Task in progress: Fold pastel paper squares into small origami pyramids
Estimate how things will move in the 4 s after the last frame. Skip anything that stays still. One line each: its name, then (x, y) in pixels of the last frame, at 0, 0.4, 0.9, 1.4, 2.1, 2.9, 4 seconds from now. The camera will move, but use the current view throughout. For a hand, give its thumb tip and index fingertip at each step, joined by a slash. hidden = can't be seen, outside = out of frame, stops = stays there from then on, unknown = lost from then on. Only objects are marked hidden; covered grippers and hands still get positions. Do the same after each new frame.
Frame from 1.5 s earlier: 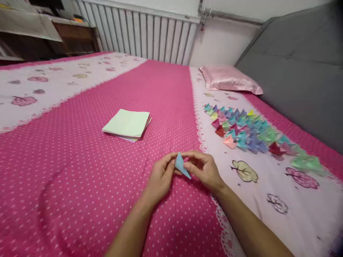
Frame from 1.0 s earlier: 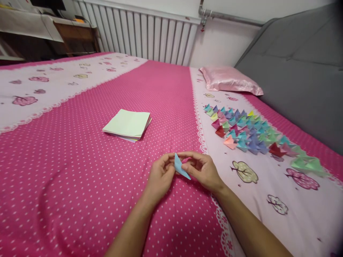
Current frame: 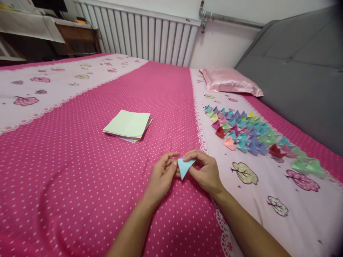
light blue origami piece: (184, 167) (187, 160) (176, 158) (181, 159) (182, 163) (182, 159) (181, 164)
left hand: (179, 162)/(180, 156) (192, 169)/(192, 156) (181, 162)/(185, 156) (188, 165)/(191, 163) (186, 167)/(190, 170) (183, 164)/(183, 160) (176, 164)/(178, 165)
right hand: (185, 163)/(183, 162) (191, 161)/(185, 156) (184, 168)/(173, 156) (185, 160)/(185, 147) (185, 159)/(183, 163) (183, 160)/(181, 161) (181, 166)/(177, 164)

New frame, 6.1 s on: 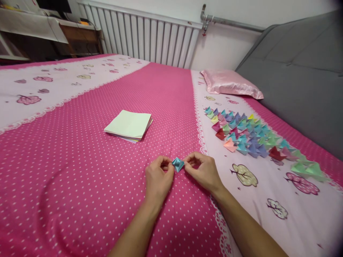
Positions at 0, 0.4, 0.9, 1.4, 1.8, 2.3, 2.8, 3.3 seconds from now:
right hand: (185, 163)/(184, 164) (190, 164)/(185, 163) (188, 166)/(180, 166) (185, 169)/(178, 167) (184, 166)/(179, 168) (183, 164)/(181, 165) (181, 165)/(178, 165) (180, 165)/(177, 164)

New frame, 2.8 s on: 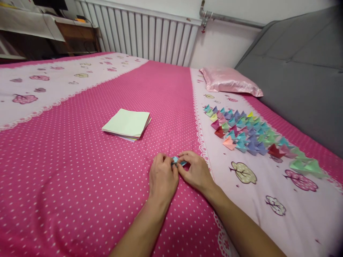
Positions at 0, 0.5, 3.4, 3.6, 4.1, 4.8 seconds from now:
light blue origami piece: (177, 161) (177, 162) (247, 146) (282, 156) (280, 159) (280, 159)
right hand: (180, 164)/(177, 164) (179, 163)/(175, 163) (258, 154)/(251, 152) (295, 163)/(285, 159) (301, 170)/(305, 158) (288, 217)/(297, 209)

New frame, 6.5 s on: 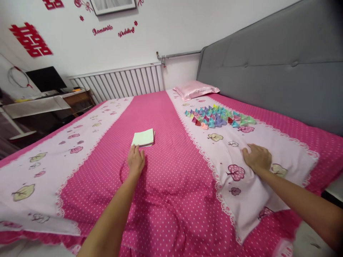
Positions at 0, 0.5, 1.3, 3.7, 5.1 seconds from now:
pale green paper sheet: (143, 138) (143, 137) (161, 133) (192, 140) (186, 133)
left hand: (143, 151)/(138, 146) (153, 140)/(150, 138) (166, 137)/(167, 138) (200, 232)/(202, 218) (191, 137)/(187, 132)
right hand: (245, 148)/(248, 145) (245, 148)/(248, 145) (245, 148)/(248, 145) (242, 143)/(244, 139) (190, 128)/(190, 122)

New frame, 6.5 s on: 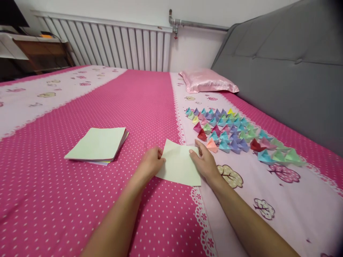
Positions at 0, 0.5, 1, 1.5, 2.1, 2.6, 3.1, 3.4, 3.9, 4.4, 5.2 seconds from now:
pale green paper sheet: (179, 163) (173, 168) (179, 163) (176, 164) (177, 164) (177, 165) (177, 164) (178, 164) (178, 161) (177, 152) (175, 154)
left hand: (163, 159)/(164, 157) (165, 148)/(165, 142) (180, 156)/(178, 144) (180, 166)/(176, 150) (179, 168)/(171, 150) (157, 186)/(164, 155) (155, 172)/(163, 160) (155, 168)/(162, 162) (158, 169)/(167, 164) (164, 157)/(159, 158) (174, 162)/(174, 150)
right hand: (191, 150)/(194, 139) (186, 162)/(182, 159) (188, 156)/(189, 159) (176, 166)/(174, 148) (176, 168)/(178, 152) (194, 161)/(186, 152) (202, 165)/(190, 158) (200, 163)/(190, 159) (195, 160)/(190, 158) (192, 156)/(198, 163) (178, 171)/(175, 154)

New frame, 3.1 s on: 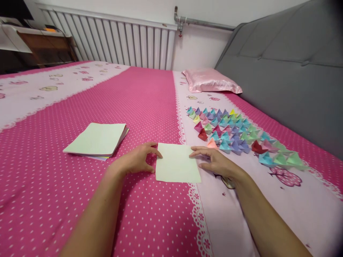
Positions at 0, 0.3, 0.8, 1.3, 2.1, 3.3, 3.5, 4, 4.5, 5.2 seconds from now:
pale green paper sheet: (176, 162) (177, 162) (177, 159) (177, 150) (175, 153) (175, 152) (175, 150) (182, 143) (174, 149) (180, 155)
left hand: (153, 169)/(162, 158) (153, 165)/(161, 160) (157, 167)/(166, 162) (163, 155)/(159, 156) (173, 161)/(173, 149) (170, 153)/(154, 143) (166, 144)/(154, 141) (176, 140)/(184, 156) (171, 145)/(176, 142) (173, 149)/(181, 143)
right hand: (201, 165)/(190, 157) (200, 162)/(190, 158) (195, 159)/(190, 157) (191, 155)/(198, 162) (177, 170)/(174, 152) (187, 160)/(189, 146) (192, 155)/(187, 148) (198, 150)/(194, 147) (189, 158)/(180, 156) (186, 156)/(182, 154)

